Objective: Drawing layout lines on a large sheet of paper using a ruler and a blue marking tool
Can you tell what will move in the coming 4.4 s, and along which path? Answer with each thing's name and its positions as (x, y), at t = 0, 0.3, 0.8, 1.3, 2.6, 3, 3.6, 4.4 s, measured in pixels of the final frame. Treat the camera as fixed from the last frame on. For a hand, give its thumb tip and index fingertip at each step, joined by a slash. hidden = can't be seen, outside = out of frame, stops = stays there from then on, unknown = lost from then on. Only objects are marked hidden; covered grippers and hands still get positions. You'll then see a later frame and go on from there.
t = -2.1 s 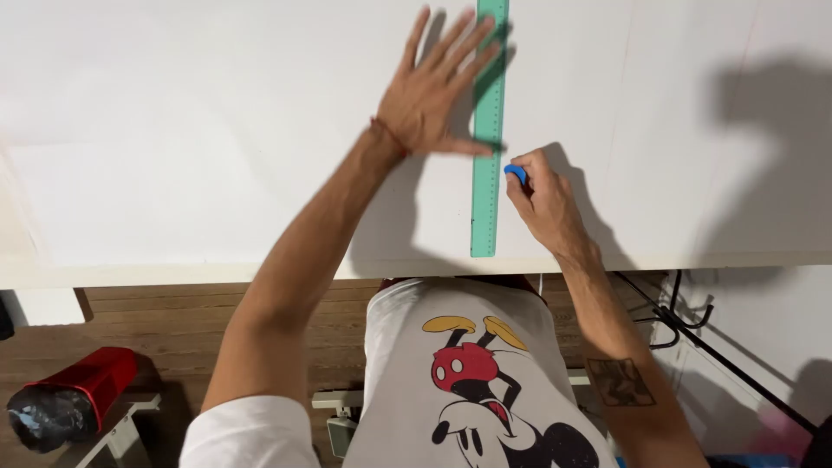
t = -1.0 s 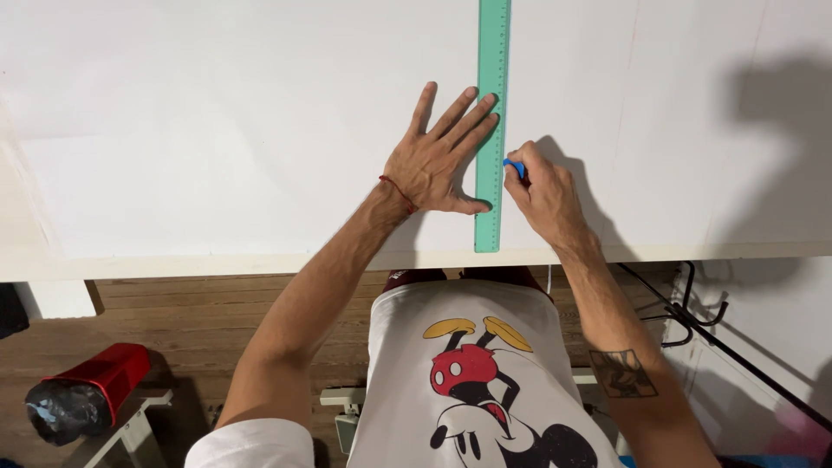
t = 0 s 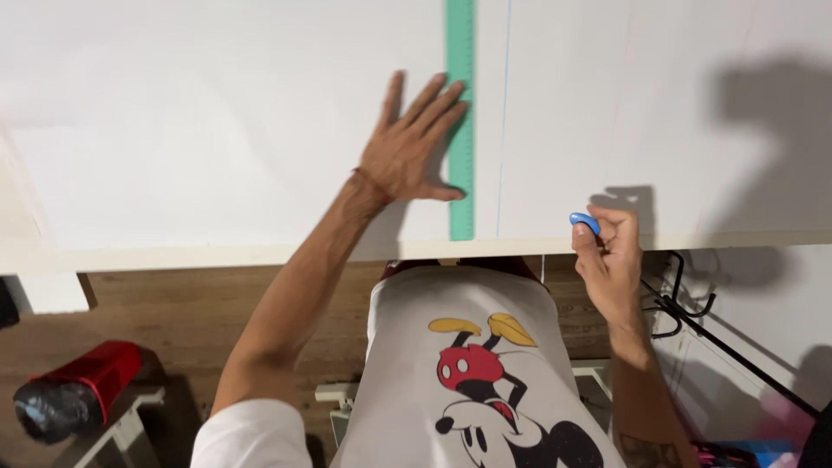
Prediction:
green plastic ruler: (460, 96) (374, 96) (363, 82) (374, 75) (375, 74) (372, 74) (362, 73) (364, 75)
blue tailor's chalk: (585, 224) (500, 246) (380, 241) (384, 237) (388, 236) (422, 79) outside (397, 137)
left hand: (469, 201)/(466, 101) (392, 210)/(381, 113) (359, 145)/(357, 39) (371, 144)/(369, 39) (371, 144)/(370, 38) (378, 146)/(375, 39) (364, 141)/(361, 38) (366, 146)/(364, 37)
right hand: (581, 229)/(590, 215) (494, 248)/(494, 239) (383, 239)/(383, 233) (388, 237)/(388, 231) (391, 237)/(393, 231) (421, 85)/(422, 81) outside (386, 131)/(393, 136)

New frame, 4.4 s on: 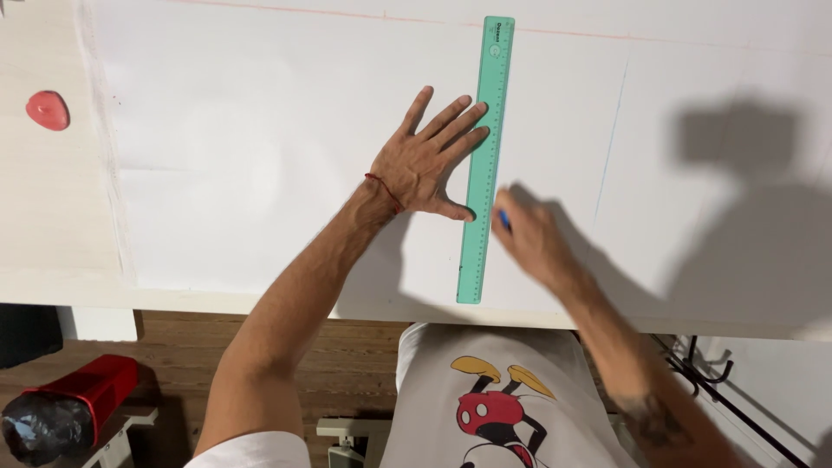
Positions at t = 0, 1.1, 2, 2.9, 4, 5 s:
green plastic ruler: (484, 161) (479, 160) (483, 173) (481, 193) (479, 192) (470, 195)
blue tailor's chalk: (503, 218) (526, 32) (512, 239) (498, 246) (503, 289) (522, 331)
left hand: (478, 226)/(486, 126) (476, 229)/(484, 129) (476, 292)/(481, 202) (473, 321)/(481, 236) (471, 319)/(479, 236) (466, 318)/(473, 236)
right hand: (492, 211)/(500, 217) (508, 28)/(517, 25) (509, 244)/(513, 232) (494, 252)/(498, 241) (494, 292)/(500, 282) (517, 333)/(519, 322)

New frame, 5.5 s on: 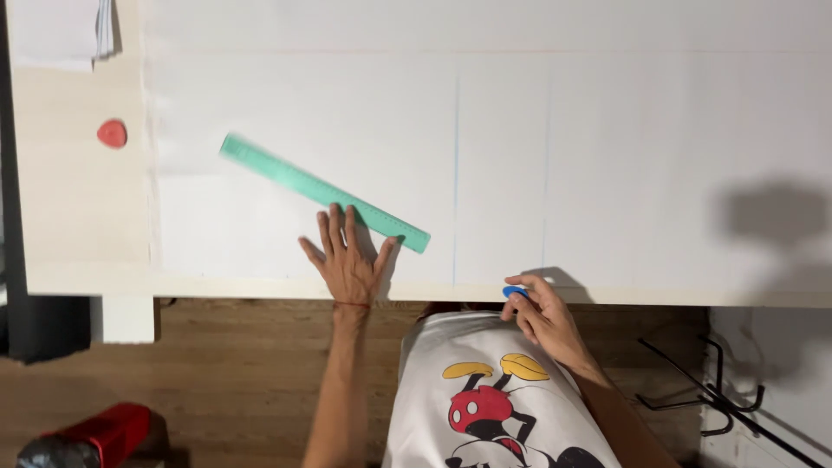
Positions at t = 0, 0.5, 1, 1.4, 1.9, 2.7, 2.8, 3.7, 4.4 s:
green plastic ruler: (325, 192) (342, 194) (328, 190) (339, 183) (373, 165) (387, 153) (388, 154) (382, 154) (379, 150)
blue tailor's chalk: (515, 292) (569, 300) (505, 262) (461, 221) (502, 174) (514, 166) (514, 168) (500, 167) (498, 167)
left hand: (396, 239)/(351, 208) (339, 205)/(322, 197) (283, 192)/(236, 155) (263, 185)/(236, 160) (294, 182)/(265, 164) (313, 175)/(284, 155) (314, 177)/(285, 158) (339, 193)/(315, 159) (342, 199)/(325, 158)
right hand: (515, 297)/(507, 285) (566, 300)/(554, 302) (502, 263)/(491, 257) (456, 222)/(450, 212) (502, 173)/(495, 172) (513, 165)/(508, 166) (513, 165)/(507, 166) (499, 159)/(499, 161) (497, 162)/(497, 161)

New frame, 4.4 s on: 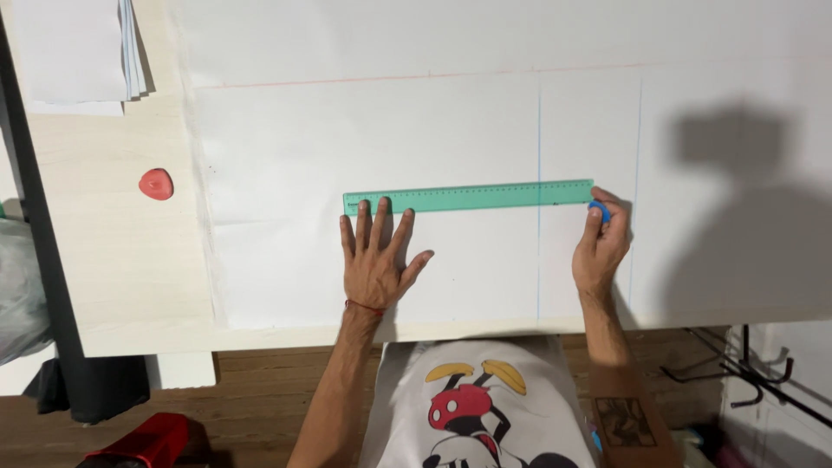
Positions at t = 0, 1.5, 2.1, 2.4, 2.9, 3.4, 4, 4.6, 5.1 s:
green plastic ruler: (468, 198) (451, 193) (442, 196) (445, 198) (452, 202) (457, 205) (440, 209) stops
blue tailor's chalk: (599, 211) (457, 178) (463, 173) (462, 169) (457, 163) (435, 166) (366, 177) (365, 177) (367, 171)
left hand: (433, 254)/(412, 211) (426, 247)/(405, 205) (422, 246)/(402, 206) (424, 248)/(404, 207) (430, 252)/(406, 210) (424, 272)/(402, 214) (410, 278)/(392, 217) (414, 275)/(393, 214) (416, 274)/(394, 214)
right hand: (599, 207)/(596, 203) (452, 183)/(451, 173) (458, 176)/(456, 168) (454, 173)/(450, 164) (449, 165)/(449, 160) (430, 171)/(437, 148) (362, 183)/(360, 174) (356, 185)/(358, 177) (356, 178)/(359, 169)

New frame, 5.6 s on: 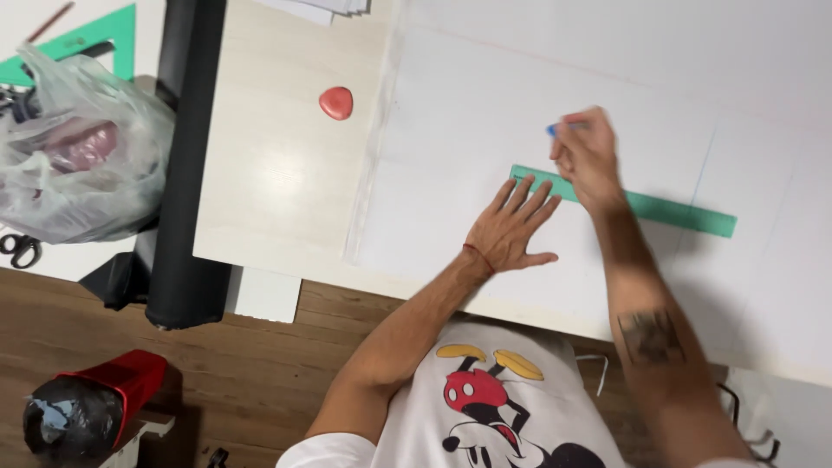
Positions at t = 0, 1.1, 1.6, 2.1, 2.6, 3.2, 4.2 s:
green plastic ruler: (623, 202) (629, 217) (608, 284) (608, 283) (609, 286) (608, 286) (602, 279)
blue tailor's chalk: (558, 130) (753, 258) (722, 325) (725, 323) (727, 323) (709, 302) (590, 258)
left hand: (560, 261)/(558, 198) (531, 211)/(505, 181) (516, 288)/(495, 257) (556, 313)/(553, 274) (552, 311)/(553, 279) (555, 312)/(556, 282) (553, 303)/(551, 273)
right hand: (560, 124)/(567, 116) (768, 260)/(752, 254) (734, 325)/(721, 320) (736, 327)/(720, 321) (737, 326)/(722, 320) (719, 302)/(717, 301) (582, 257)/(584, 252)

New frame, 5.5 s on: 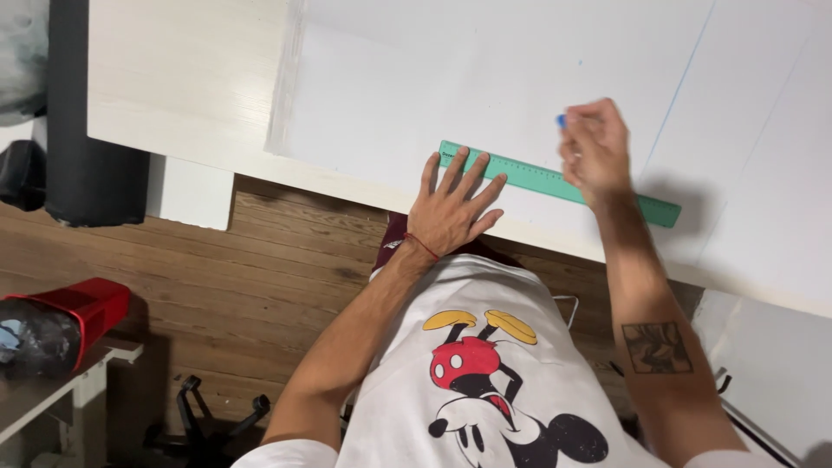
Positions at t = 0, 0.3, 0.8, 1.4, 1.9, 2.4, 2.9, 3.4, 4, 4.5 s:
green plastic ruler: (559, 185) (557, 185) (541, 180) (545, 182) (552, 189) (565, 202) (568, 203) (586, 207) stops
blue tailor's chalk: (563, 122) (464, 137) (465, 132) (471, 128) (470, 132) (480, 120) (529, 136) (531, 173) (538, 168) (539, 170)
left hand: (505, 211)/(505, 177) (503, 212)/(503, 179) (497, 208)/(492, 182) (501, 208)/(499, 184) (502, 215)/(501, 182) (504, 223)/(506, 184) (505, 226)/(503, 188) (507, 203)/(497, 161) (487, 173)/(470, 152) (488, 172)/(471, 150)
right hand: (573, 117)/(575, 112) (457, 143)/(457, 126) (459, 136)/(457, 127) (462, 128)/(462, 120) (452, 136)/(471, 130) (464, 125)/(467, 121) (532, 127)/(538, 122) (535, 166)/(540, 161) (523, 162)/(526, 157) (524, 165)/(526, 161)

